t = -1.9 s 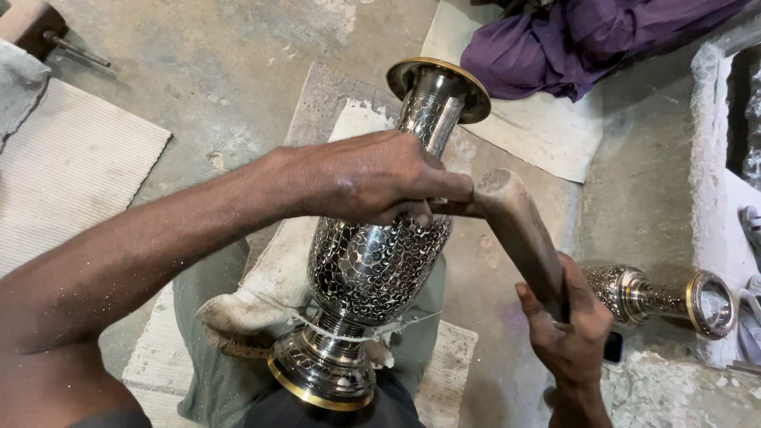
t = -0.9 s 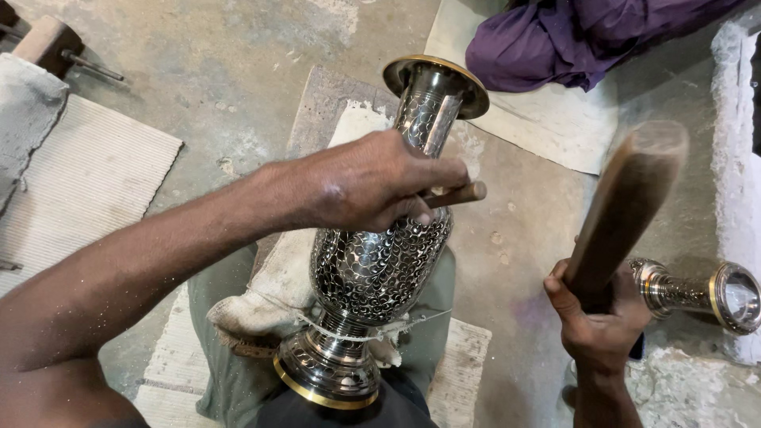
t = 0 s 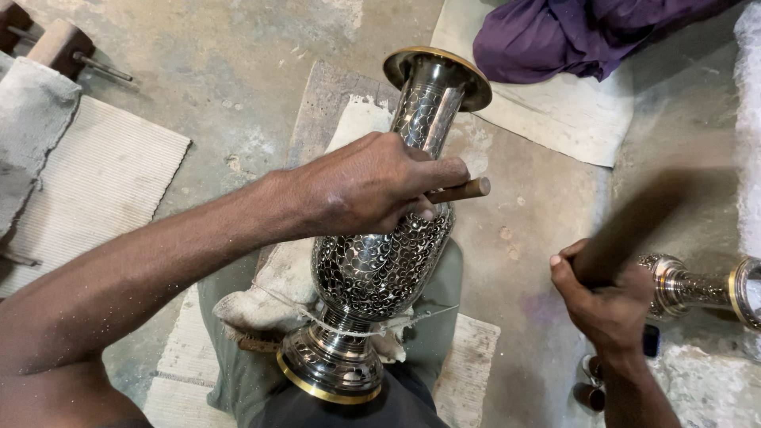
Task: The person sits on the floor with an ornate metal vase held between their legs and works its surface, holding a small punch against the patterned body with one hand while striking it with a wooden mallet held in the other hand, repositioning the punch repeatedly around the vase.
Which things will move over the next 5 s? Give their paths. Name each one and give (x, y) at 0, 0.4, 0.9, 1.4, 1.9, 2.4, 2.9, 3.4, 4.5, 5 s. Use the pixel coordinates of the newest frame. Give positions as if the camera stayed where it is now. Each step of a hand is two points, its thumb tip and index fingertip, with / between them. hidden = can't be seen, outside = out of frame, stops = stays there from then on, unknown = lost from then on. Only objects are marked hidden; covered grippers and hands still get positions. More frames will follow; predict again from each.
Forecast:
wooden mallet: (636, 226) (660, 214) (548, 231) (590, 235) (544, 219) (551, 220) (590, 232) (587, 243) (545, 207) (525, 207)
small punch: (454, 193) (456, 195) (457, 199) (461, 201) (461, 191) (465, 187) (465, 192) (467, 193) (470, 183) (462, 185)
left hand: (427, 210)/(457, 183) (433, 206)/(459, 184) (434, 208)/(461, 188) (441, 209)/(465, 192) (445, 212)/(460, 182) (441, 212)/(464, 179) (442, 211)/(477, 179) (447, 213)/(480, 183) (451, 212)/(460, 178) (435, 203)/(455, 179)
right hand: (560, 259)/(565, 259) (564, 258)/(569, 258) (561, 267)/(571, 256) (562, 265)/(577, 260) (560, 280)/(577, 263) (550, 275)/(563, 265) (562, 268)/(578, 263) (553, 284)/(572, 268) (539, 272)/(563, 255) (522, 254)/(541, 239)

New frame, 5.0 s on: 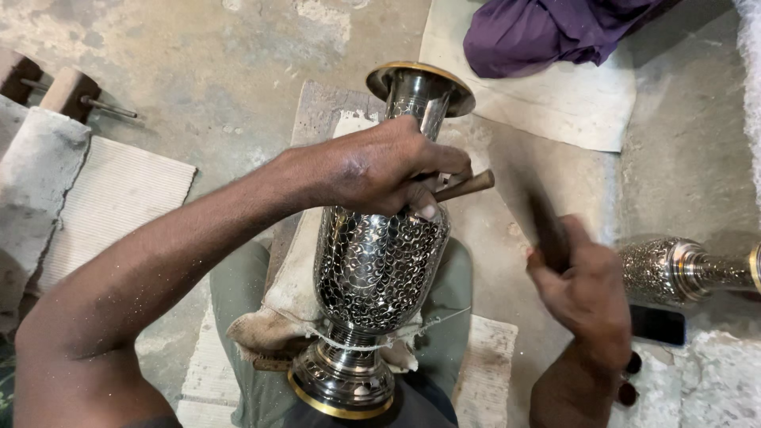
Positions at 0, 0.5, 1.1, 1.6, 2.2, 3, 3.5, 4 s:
wooden mallet: (530, 202) (641, 188) (527, 185) (564, 176) (514, 177) (616, 167) (557, 189) (571, 224)
small punch: (460, 188) (459, 185) (454, 187) (454, 187) (456, 187) (460, 186) (435, 139) (420, 198)
left hand: (436, 208)/(453, 182) (434, 210)/(443, 180) (433, 207)/(440, 191) (433, 207)/(426, 187) (437, 210)/(441, 190) (435, 204)/(442, 188) (422, 179)/(416, 151) (402, 213)/(431, 189)
right hand: (531, 250)/(549, 233) (526, 243)/(545, 227) (509, 235)/(525, 220) (517, 228)/(535, 209) (512, 235)/(531, 209) (529, 228)/(551, 209) (503, 253)/(518, 226) (512, 264)/(540, 232)

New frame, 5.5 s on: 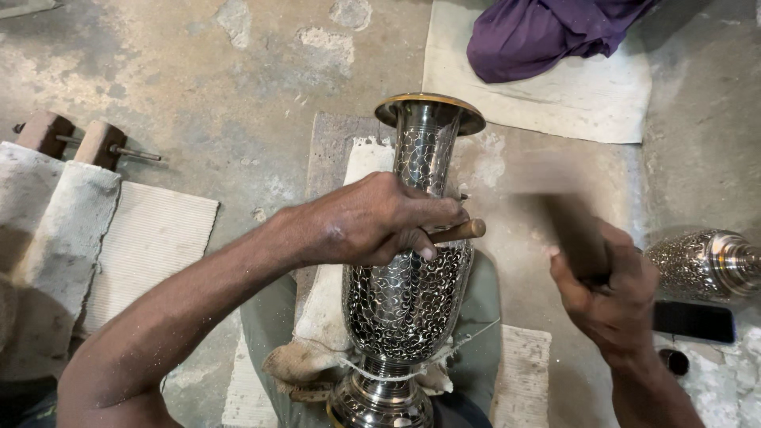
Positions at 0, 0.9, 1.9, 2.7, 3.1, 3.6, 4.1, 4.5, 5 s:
wooden mallet: (571, 226) (679, 204) (536, 220) (609, 214) (696, 197) (558, 211) (554, 208) (685, 177) (588, 195)
small punch: (453, 233) (459, 229) (469, 230) (473, 216) (472, 219) (472, 215) (475, 214) (477, 213) (461, 201)
left hand: (434, 235)/(448, 230) (423, 226)/(458, 221) (452, 220)/(491, 215) (454, 241)/(483, 214) (453, 246)/(482, 211) (455, 242)/(469, 214) (459, 239)/(472, 215) (463, 240)/(469, 216) (442, 237)/(463, 200)
right hand: (561, 255)/(590, 225) (572, 249)/(599, 222) (567, 260)/(580, 232) (583, 254)/(609, 240) (589, 241)/(611, 228) (570, 249)/(588, 219) (566, 255)/(579, 227) (576, 241)/(594, 219) (579, 245)/(597, 230)

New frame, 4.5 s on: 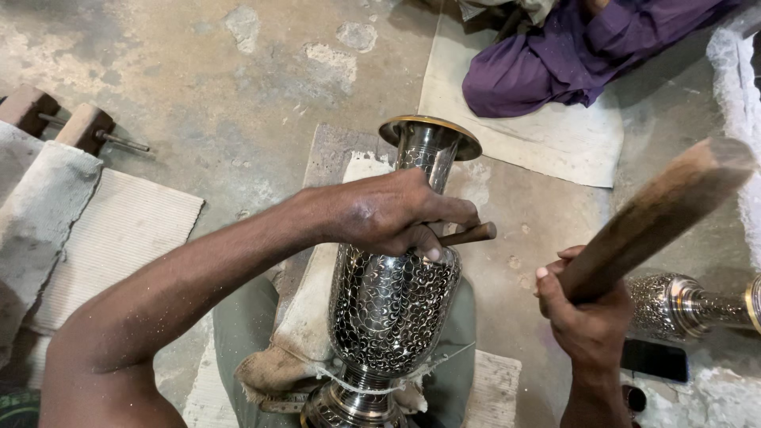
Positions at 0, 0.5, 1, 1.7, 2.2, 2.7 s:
wooden mallet: (652, 221) (564, 229) (521, 210) (533, 206) (596, 197) (511, 216)
small punch: (464, 235) (450, 222) (453, 221) (455, 226) (455, 228) (445, 226)
left hand: (449, 261)/(456, 237) (428, 255)/(452, 221) (436, 253)/(449, 223) (442, 257)/(455, 222) (441, 260)/(454, 229) (425, 256)/(443, 225)
right hand: (552, 272)/(569, 253) (553, 276)/(571, 263) (541, 256)/(548, 231) (537, 255)/(554, 221) (538, 258)/(556, 226) (563, 252)/(551, 222)

